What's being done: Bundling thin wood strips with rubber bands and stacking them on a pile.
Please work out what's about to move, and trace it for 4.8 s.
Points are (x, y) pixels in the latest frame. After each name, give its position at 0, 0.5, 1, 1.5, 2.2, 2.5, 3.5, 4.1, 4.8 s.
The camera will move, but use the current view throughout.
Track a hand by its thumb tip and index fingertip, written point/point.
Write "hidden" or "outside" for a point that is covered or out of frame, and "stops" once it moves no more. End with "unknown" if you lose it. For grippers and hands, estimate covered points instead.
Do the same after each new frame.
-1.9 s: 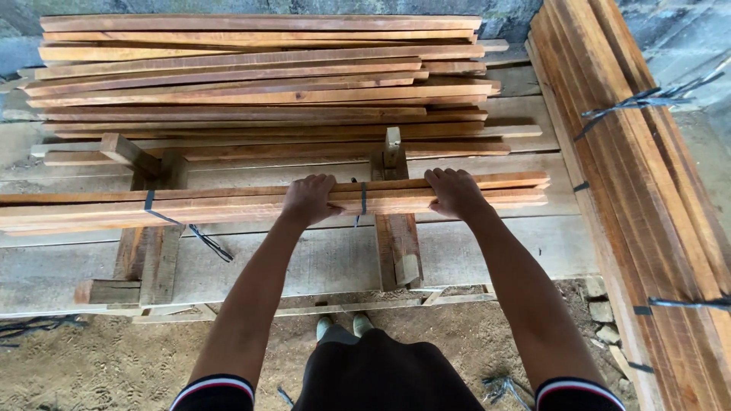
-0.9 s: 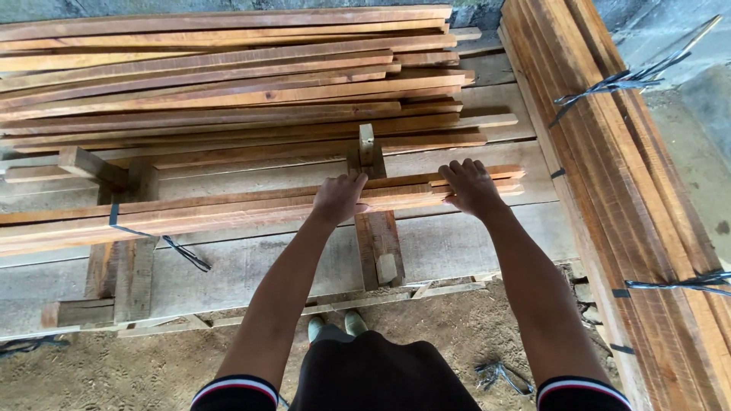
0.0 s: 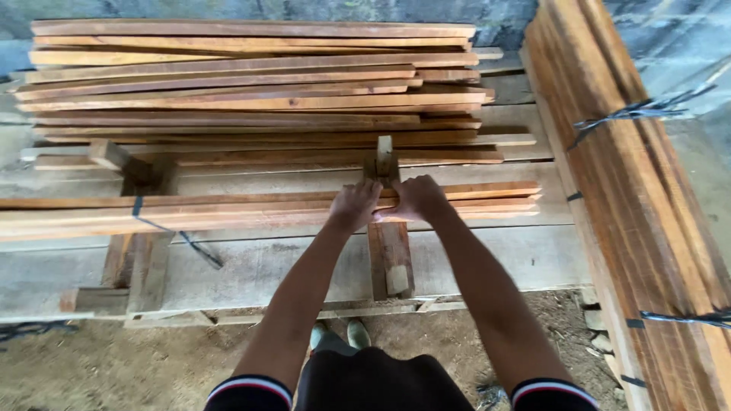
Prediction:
tied bundle of thin wood strips: (251, 211) (250, 209) (255, 207) (266, 208) (262, 212) (254, 210) (247, 216) (189, 225) (178, 226)
left hand: (377, 215)/(373, 189) (332, 215)/(322, 191) (278, 220)/(253, 194) (273, 224)/(264, 192) (202, 228)/(184, 195) (195, 229)/(174, 199) (96, 237)/(75, 203) (66, 239)/(39, 206) outside
right hand: (381, 217)/(402, 196) (399, 207)/(399, 192) (381, 215)/(394, 191) (277, 224)/(287, 193) (280, 224)/(288, 197) (277, 225)/(284, 197) (188, 231)/(200, 204) (135, 238)/(151, 209) (87, 237)/(98, 206)

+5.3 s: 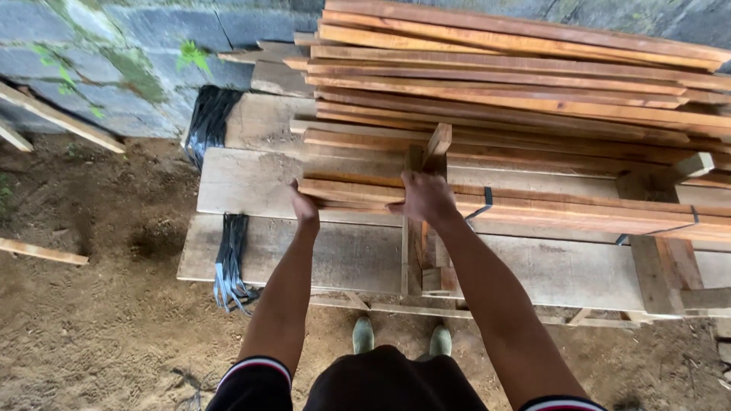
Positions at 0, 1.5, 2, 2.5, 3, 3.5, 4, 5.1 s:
tied bundle of thin wood strips: (585, 212) (591, 216) (589, 219) (562, 214) (565, 216) (564, 228) (560, 224) (554, 211)
left hand: (290, 178)/(308, 179) (402, 185)/(385, 182) (426, 187)/(409, 195) (524, 229)/(502, 196) (522, 228)/(508, 201) (518, 240)/(505, 213) (512, 226)/(503, 196) (535, 226)/(551, 198)
right hand: (389, 212)/(411, 181) (418, 211)/(422, 180) (490, 225)/(500, 200) (587, 233)/(599, 209) (603, 236)/(620, 215) (601, 246)/(616, 225) (602, 234)/(615, 207) (557, 232)/(564, 197)

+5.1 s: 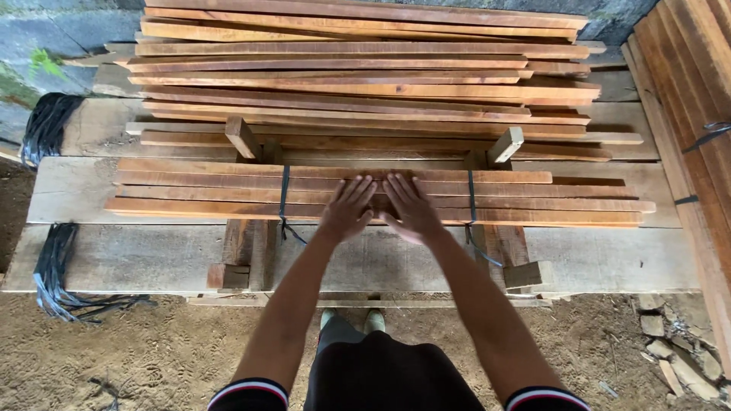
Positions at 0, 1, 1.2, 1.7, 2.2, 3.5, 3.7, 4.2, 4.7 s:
tied bundle of thin wood strips: (379, 196) (378, 188) (377, 187) (377, 187) (382, 194) (386, 170) (384, 167) (381, 167) (390, 172)
left hand: (369, 212)/(376, 183) (307, 208)/(326, 173) (307, 206)/(325, 171) (310, 206)/(327, 169) (299, 207)/(323, 178) (319, 180)/(320, 155) (317, 176)/(319, 149) (335, 175)/(339, 148) (382, 171)/(382, 158)
right hand: (381, 218)/(384, 182) (443, 212)/(436, 173) (442, 214)/(433, 172) (445, 211)/(431, 171) (453, 208)/(437, 191) (447, 179)/(448, 151) (446, 175)/(448, 145) (436, 184)/(443, 150) (388, 176)/(396, 157)

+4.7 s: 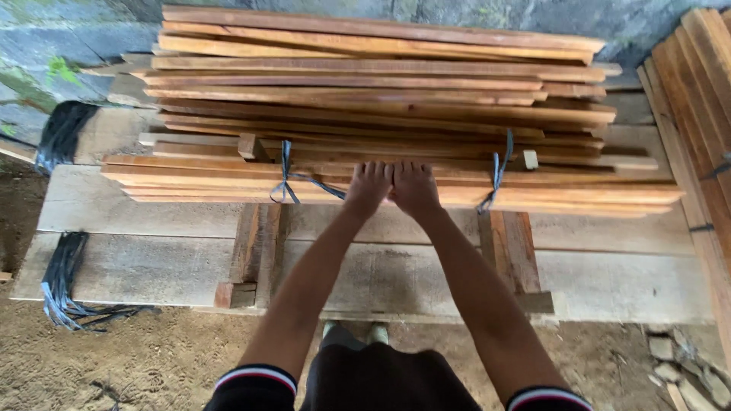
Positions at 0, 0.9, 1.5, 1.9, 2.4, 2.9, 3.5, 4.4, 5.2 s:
tied bundle of thin wood strips: (392, 186) (381, 184) (382, 182) (381, 181) (382, 186) (379, 220) (382, 217) (379, 204) (379, 203)
left hand: (383, 185)/(384, 172) (322, 198)/(323, 165) (326, 195)/(325, 170) (326, 191)/(323, 170) (323, 193)/(330, 171) (318, 233)/(325, 207) (322, 225)/(326, 190) (348, 216)/(336, 186) (339, 222)/(341, 230)
right hand: (389, 190)/(398, 172) (431, 199)/(443, 171) (430, 200)/(442, 174) (433, 199)/(439, 177) (437, 203)/(440, 190) (442, 235)/(445, 222) (435, 231)/(433, 197) (425, 210)/(438, 184) (427, 184)/(430, 181)

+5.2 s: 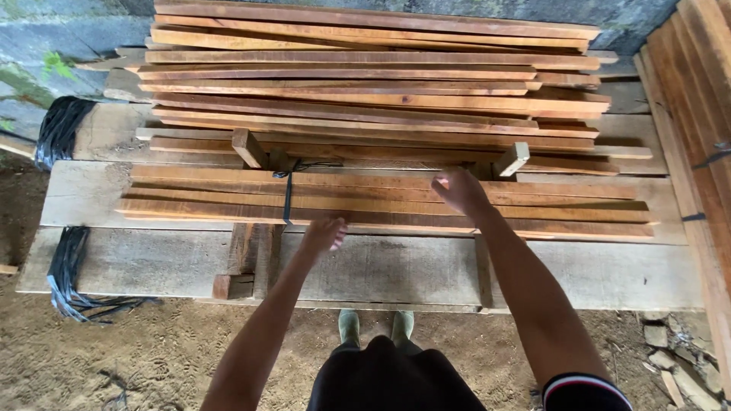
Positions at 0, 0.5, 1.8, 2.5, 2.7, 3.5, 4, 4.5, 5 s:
tied bundle of thin wood strips: (384, 202) (380, 207) (433, 158) (579, 257) (663, 296) outside outside outside outside
left hand: (344, 221)/(346, 229) (316, 216)/(315, 228) (330, 157)/(326, 135) (509, 218)/(501, 206) (653, 256)/(611, 238) outside outside outside outside
right hand: (432, 184)/(435, 181) (400, 178)/(428, 190) (525, 175)/(546, 182) (716, 331)/(711, 339) outside outside outside outside outside

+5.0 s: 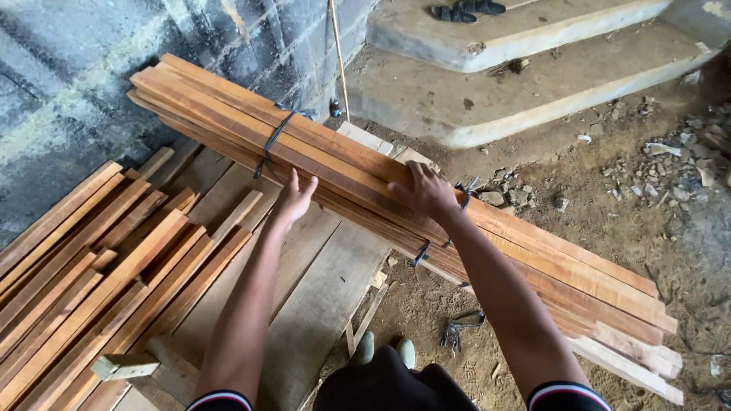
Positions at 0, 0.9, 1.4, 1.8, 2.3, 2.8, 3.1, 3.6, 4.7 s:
tied bundle of thin wood strips: (363, 180) (348, 173) (352, 172) (364, 179) (358, 186) (341, 165) stops
left hand: (318, 177)/(294, 169) (330, 182)/(297, 173) (333, 188)/(326, 166) (345, 208)/(342, 178) (284, 258)/(284, 234) (237, 333)/(221, 304) (186, 410)/(163, 383) outside outside
right hand: (394, 188)/(409, 167) (361, 222)/(370, 166) (360, 189)/(372, 161) (369, 191)/(390, 165) (316, 227)/(329, 191) (269, 298)/(277, 254) (214, 356)/(212, 310) outside outside

